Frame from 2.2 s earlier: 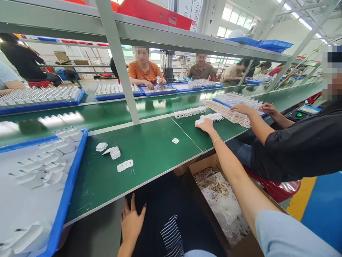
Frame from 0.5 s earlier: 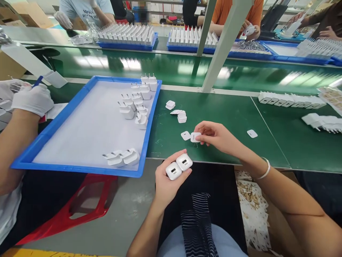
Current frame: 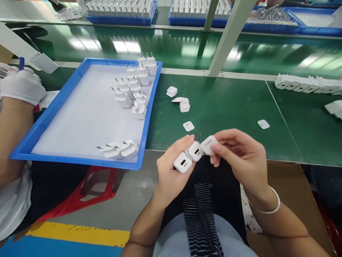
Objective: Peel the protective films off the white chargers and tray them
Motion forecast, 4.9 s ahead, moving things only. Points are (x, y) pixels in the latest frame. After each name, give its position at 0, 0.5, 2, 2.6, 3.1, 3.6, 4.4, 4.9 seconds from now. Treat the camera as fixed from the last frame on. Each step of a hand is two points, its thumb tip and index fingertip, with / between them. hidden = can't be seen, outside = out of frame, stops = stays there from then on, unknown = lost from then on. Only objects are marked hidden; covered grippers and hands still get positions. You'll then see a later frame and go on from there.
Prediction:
pair of white chargers: (189, 158) (190, 158) (190, 161) (180, 159) (183, 160) (189, 159) (196, 156) (199, 157)
white square charger faceplate: (208, 145) (200, 152) (199, 155) (189, 154) (191, 157) (197, 154) (206, 149) (209, 152)
white square charger faceplate: (189, 126) (189, 126) (189, 126) (188, 126) (202, 137) (210, 145) (202, 165) (202, 166)
left hand: (195, 156)/(195, 141) (196, 157)/(198, 142) (194, 160)/(199, 146) (193, 162)/(190, 144) (197, 166)/(193, 147) (200, 161)/(198, 144) (209, 162)/(192, 137) (210, 164)/(197, 140)
right hand: (211, 145)/(213, 144) (201, 153)/(201, 145) (195, 158)/(208, 151) (191, 128)/(189, 124) (199, 139)/(200, 139) (211, 146)/(211, 142) (203, 169)/(207, 159) (205, 165)/(218, 162)

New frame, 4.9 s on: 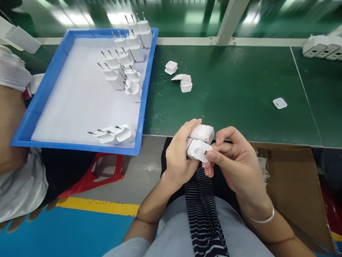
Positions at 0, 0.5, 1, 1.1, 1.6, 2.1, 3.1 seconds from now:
left hand: (212, 149)/(198, 122) (211, 149)/(202, 123) (211, 149)/(204, 124) (210, 149)/(204, 125) (211, 148)/(203, 120) (210, 147)/(195, 115) (214, 146)/(196, 116)
right hand: (206, 150)/(220, 146) (207, 152)/(221, 147) (203, 152)/(218, 147) (203, 153)/(218, 146) (202, 154)/(225, 146) (200, 154)/(228, 147) (212, 144)/(224, 147)

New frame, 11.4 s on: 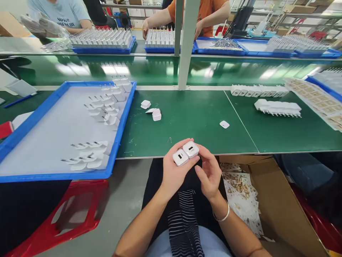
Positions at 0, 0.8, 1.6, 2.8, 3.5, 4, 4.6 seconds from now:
pair of white chargers: (185, 153) (185, 149) (187, 149) (192, 145) (197, 155) (196, 157) (197, 159)
white square charger faceplate: (224, 124) (224, 124) (225, 123) (225, 136) (207, 152) (205, 154) (206, 156)
left hand: (201, 157)/(190, 141) (197, 159)/(190, 135) (200, 157)/(195, 141) (205, 147)/(196, 136) (202, 158)/(205, 144) (202, 158)/(205, 146) (203, 160)/(208, 150)
right hand: (196, 166)/(199, 150) (197, 154)/(198, 147) (222, 123)/(227, 126) (230, 138)/(223, 144) (210, 156)/(211, 161) (207, 157)/(209, 161) (207, 158)/(215, 167)

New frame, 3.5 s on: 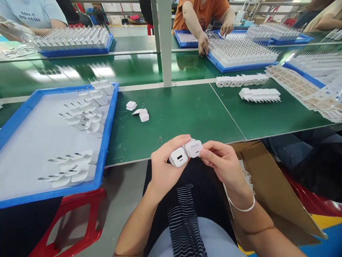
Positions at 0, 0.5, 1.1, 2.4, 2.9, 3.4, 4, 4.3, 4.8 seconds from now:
pair of white chargers: (185, 153) (185, 154) (187, 156) (179, 156) (154, 166) (147, 169) (142, 165) (157, 153) (164, 156)
white square charger faceplate: (194, 148) (193, 150) (195, 152) (185, 153) (158, 163) (150, 166) (145, 162) (164, 153) (174, 154)
white square charger faceplate: (131, 105) (131, 105) (131, 105) (131, 105) (131, 105) (128, 108) (135, 101) (163, 131) (179, 148)
left hand: (191, 155)/(192, 141) (191, 154)/(192, 142) (192, 157)/(196, 146) (192, 162)/(187, 146) (167, 170)/(160, 155) (159, 172)/(154, 158) (154, 166)/(148, 152) (170, 165)/(166, 147) unknown
right hand: (198, 151)/(199, 157) (195, 153)/(198, 157) (196, 154)/(205, 161) (196, 149)/(198, 162) (138, 111)/(138, 107) (132, 111)/(129, 108) (137, 99)/(137, 102) (160, 125)/(162, 135) (179, 148)/(170, 151)

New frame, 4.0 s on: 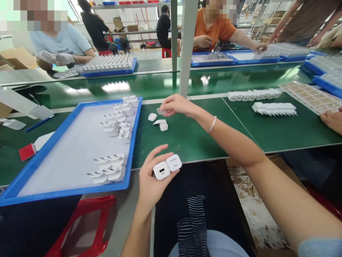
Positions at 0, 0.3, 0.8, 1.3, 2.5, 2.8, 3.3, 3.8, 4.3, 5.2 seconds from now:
pair of white chargers: (168, 166) (181, 157) (187, 160) (192, 163) (202, 168) (201, 166) (201, 168) (196, 164) (195, 167) (196, 167)
white square charger faceplate: (174, 163) (188, 157) (194, 159) (199, 160) (210, 167) (209, 165) (209, 166) hidden hidden hidden
white square charger faceplate: (161, 111) (188, 137) (206, 151) (201, 143) (200, 150) (199, 150) (199, 151) (203, 159) (196, 168) (197, 168)
left hand: (178, 168)/(173, 156) (193, 168)/(188, 152) unknown
right hand: (161, 110)/(162, 113) (185, 132)/(186, 141) (206, 152)/(196, 154) (202, 150)/(199, 145) (205, 152)/(206, 155) (204, 152)/(208, 152) (204, 150)/(205, 154) (207, 159)/(204, 159) (201, 166)/(193, 166) (200, 168)/(197, 159)

